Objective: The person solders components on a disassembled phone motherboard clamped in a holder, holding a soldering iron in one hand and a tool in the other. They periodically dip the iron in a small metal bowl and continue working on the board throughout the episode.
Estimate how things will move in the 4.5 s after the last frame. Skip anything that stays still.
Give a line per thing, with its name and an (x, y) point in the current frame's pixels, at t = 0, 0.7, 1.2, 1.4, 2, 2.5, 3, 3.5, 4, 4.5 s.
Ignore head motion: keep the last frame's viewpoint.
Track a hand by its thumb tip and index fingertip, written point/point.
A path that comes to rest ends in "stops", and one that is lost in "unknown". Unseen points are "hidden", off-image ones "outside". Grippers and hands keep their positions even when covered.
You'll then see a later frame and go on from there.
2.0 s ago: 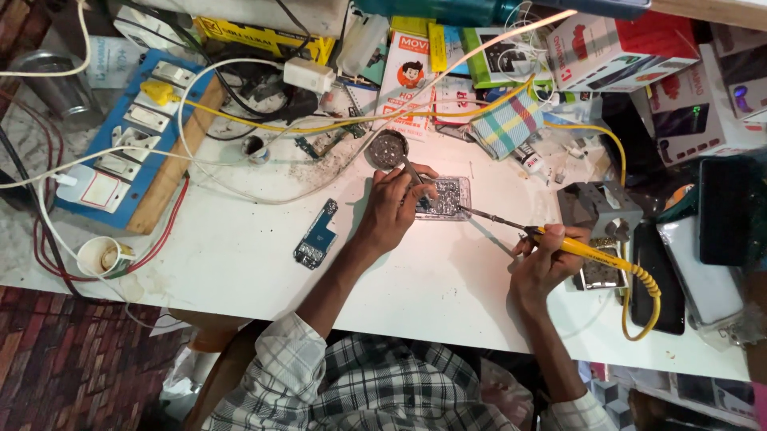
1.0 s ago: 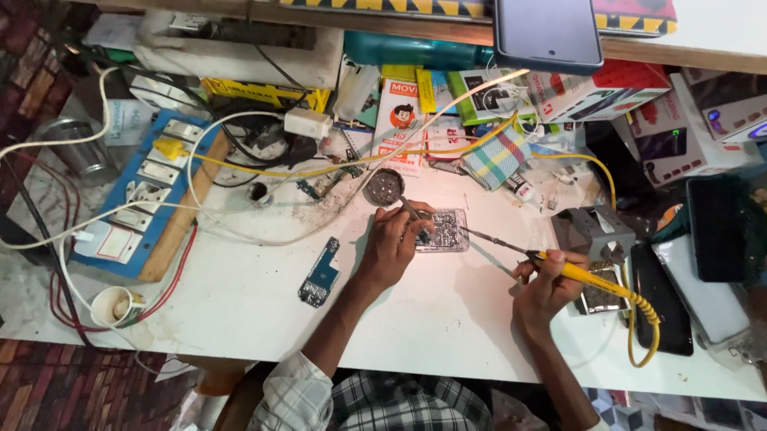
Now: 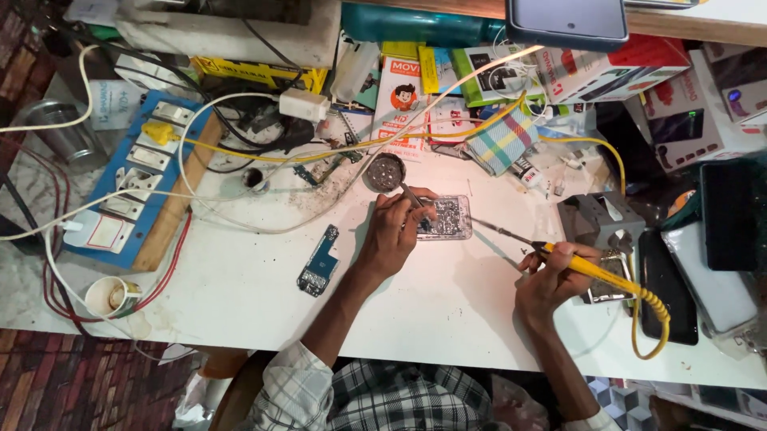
yellow soldering iron: (576, 263) (571, 257) (566, 255) (564, 253) (565, 245) (565, 240) (565, 238) stops
right hand: (565, 247)/(561, 249) (558, 236)/(555, 245) (553, 239)/(550, 246) (551, 237)/(548, 244) (551, 228)/(545, 236) (550, 224)/(544, 234) (552, 221)/(542, 233) (554, 217)/(543, 229) stops

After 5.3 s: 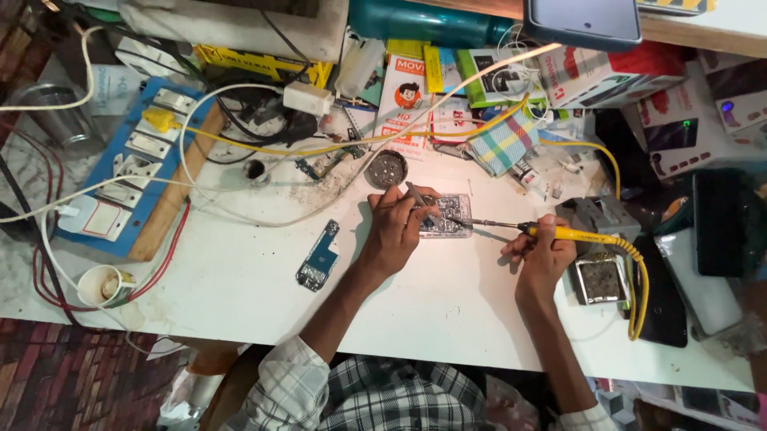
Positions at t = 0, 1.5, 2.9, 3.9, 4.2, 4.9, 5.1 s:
right hand: (550, 216)/(536, 229) (553, 215)/(538, 227) (552, 215)/(539, 230) (548, 217)/(537, 227) (553, 218)/(541, 230) (567, 218)/(550, 230) (566, 220)/(549, 230)

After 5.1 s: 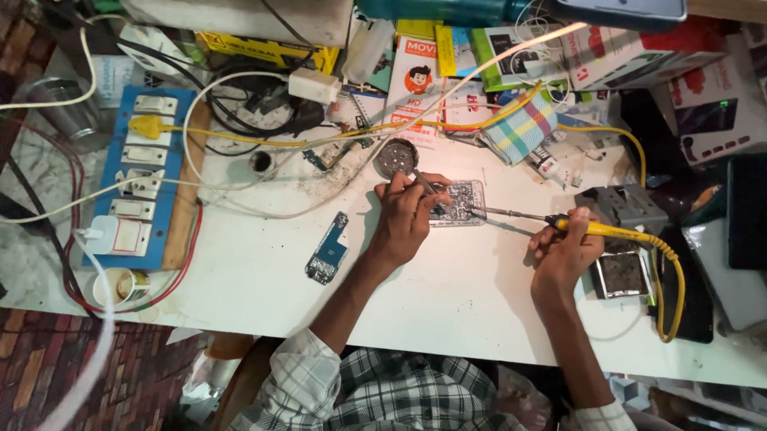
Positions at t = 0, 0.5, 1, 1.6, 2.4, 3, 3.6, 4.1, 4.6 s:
yellow soldering iron: (594, 227) (581, 225) (581, 221) (581, 222) (581, 219) (578, 220) (579, 223) (581, 222) (587, 222)
right hand: (586, 209)/(568, 219) (570, 208)/(557, 216) (568, 204)/(554, 214) (568, 204)/(554, 216) (570, 202)/(553, 213) (567, 201)/(553, 213) (564, 206)/(552, 215) (564, 206)/(553, 215) (574, 204)/(555, 219)

